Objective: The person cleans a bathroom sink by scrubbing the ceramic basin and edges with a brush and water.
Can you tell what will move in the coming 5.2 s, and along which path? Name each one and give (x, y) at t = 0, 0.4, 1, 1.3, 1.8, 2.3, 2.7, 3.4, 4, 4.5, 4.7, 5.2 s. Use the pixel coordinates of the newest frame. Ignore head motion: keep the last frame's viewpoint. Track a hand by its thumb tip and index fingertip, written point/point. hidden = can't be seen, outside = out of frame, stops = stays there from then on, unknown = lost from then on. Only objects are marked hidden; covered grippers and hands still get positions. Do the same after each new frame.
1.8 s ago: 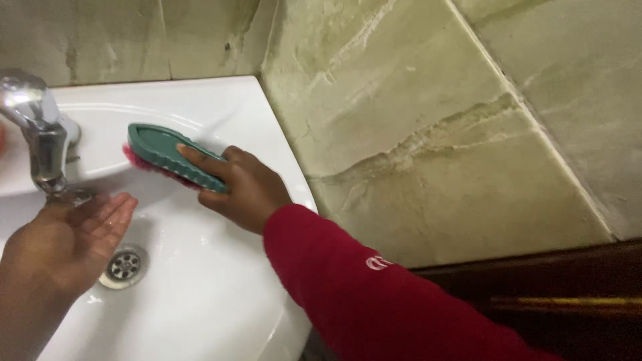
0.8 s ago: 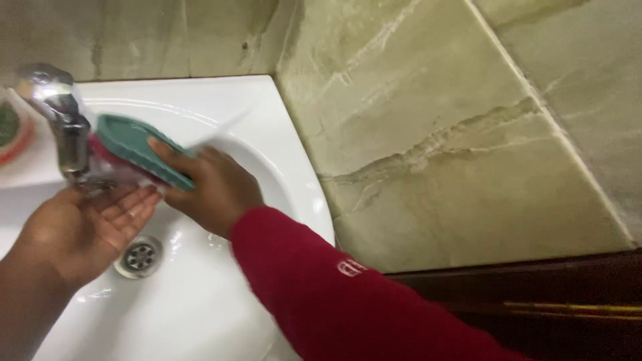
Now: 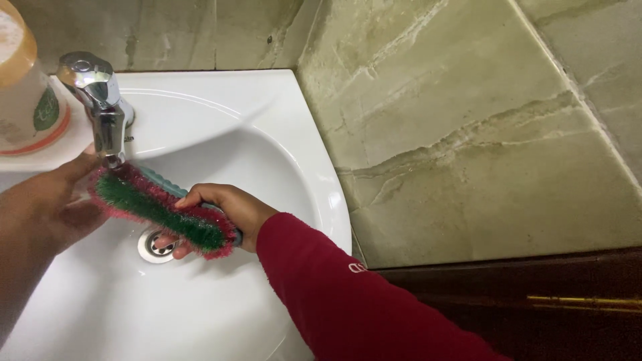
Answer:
teal scrub brush with red and green bristles: (164, 210) (163, 211) (163, 215) (234, 162) (216, 129) (198, 133) (192, 140) (252, 85) (210, 108) (205, 133) (222, 105) (305, 98)
left hand: (80, 162)/(99, 179) (81, 165)/(97, 177) (85, 166)/(97, 172) (87, 165)/(96, 168) (87, 170)/(94, 176) (91, 166)/(94, 174) (87, 165)/(83, 167) (81, 153)/(79, 148) (92, 151)/(88, 157) (105, 163)/(103, 176) (97, 175)/(91, 176) (105, 183)/(100, 170)
right hand: (183, 201)/(159, 217) (186, 204)/(155, 220) (193, 208)/(160, 224) (259, 159)/(241, 171) (240, 166)/(226, 122) (218, 168)/(215, 127) (224, 181)/(205, 132) (240, 108)/(250, 71) (217, 152)/(219, 100) (217, 172)/(229, 133) (228, 140)/(247, 116) (290, 128)/(305, 98)

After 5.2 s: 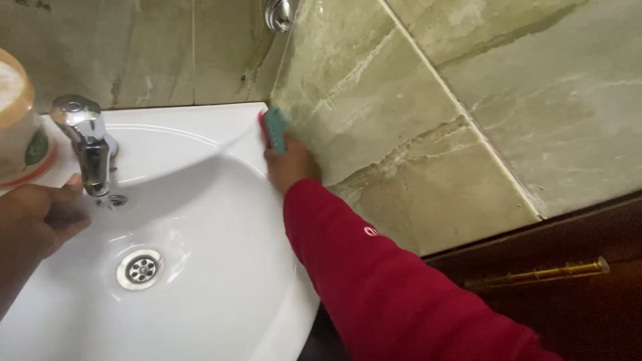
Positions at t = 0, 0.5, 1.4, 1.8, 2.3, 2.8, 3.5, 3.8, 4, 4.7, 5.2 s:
teal scrub brush with red and green bristles: (275, 133) (170, 255) (141, 248) (192, 205) (159, 205) (162, 191) (181, 265) (170, 280) (169, 283) (173, 288) (174, 290)
left hand: (90, 220)/(85, 207) (75, 188)/(92, 201) (84, 187)/(92, 191) (86, 189)/(80, 199) (80, 192)/(71, 203) (80, 192)/(70, 202) (86, 220)/(42, 222) (128, 233)/(116, 213) (127, 243)/(116, 212) (104, 242)/(116, 201) (113, 239)/(106, 203)
right hand: (263, 159)/(276, 133) (173, 244)/(165, 255) (161, 236)/(125, 247) (205, 202)/(203, 209) (186, 229)/(158, 197) (168, 227)/(171, 183) (195, 299)/(190, 253) (183, 312)/(182, 268) (183, 313)/(182, 271) (188, 319)/(186, 277) (189, 320)/(186, 277)

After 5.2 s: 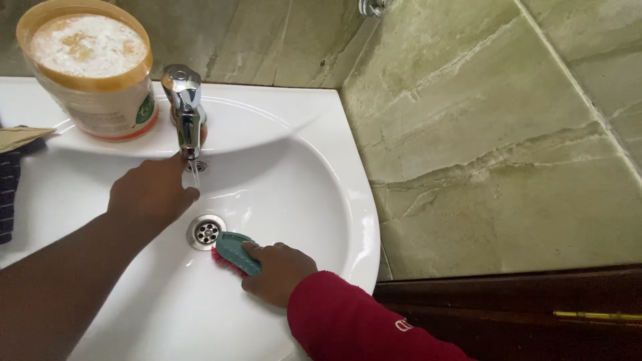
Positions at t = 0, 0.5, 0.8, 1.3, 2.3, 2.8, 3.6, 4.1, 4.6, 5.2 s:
teal scrub brush with red and green bristles: (238, 254) (235, 256) (234, 254) (230, 252) (225, 251) (224, 253) (222, 253) (221, 254) (222, 252) (223, 248)
left hand: (192, 196)/(190, 161) (172, 199)/(194, 152) (174, 198)/(193, 155) (183, 193)/(185, 170) (167, 193)/(187, 163) (174, 208)/(192, 161) (169, 205)/(192, 160) (182, 186)/(194, 166) (189, 190)/(188, 172) (190, 156)/(202, 151)
right hand: (250, 285)/(248, 244) (247, 286)/(244, 244) (246, 284)/(243, 243) (241, 282)/(241, 245) (238, 279)/(234, 243) (236, 281)/(234, 246) (234, 282)/(233, 246) (233, 281)/(233, 249) (232, 283)/(233, 244) (230, 279)/(234, 243)

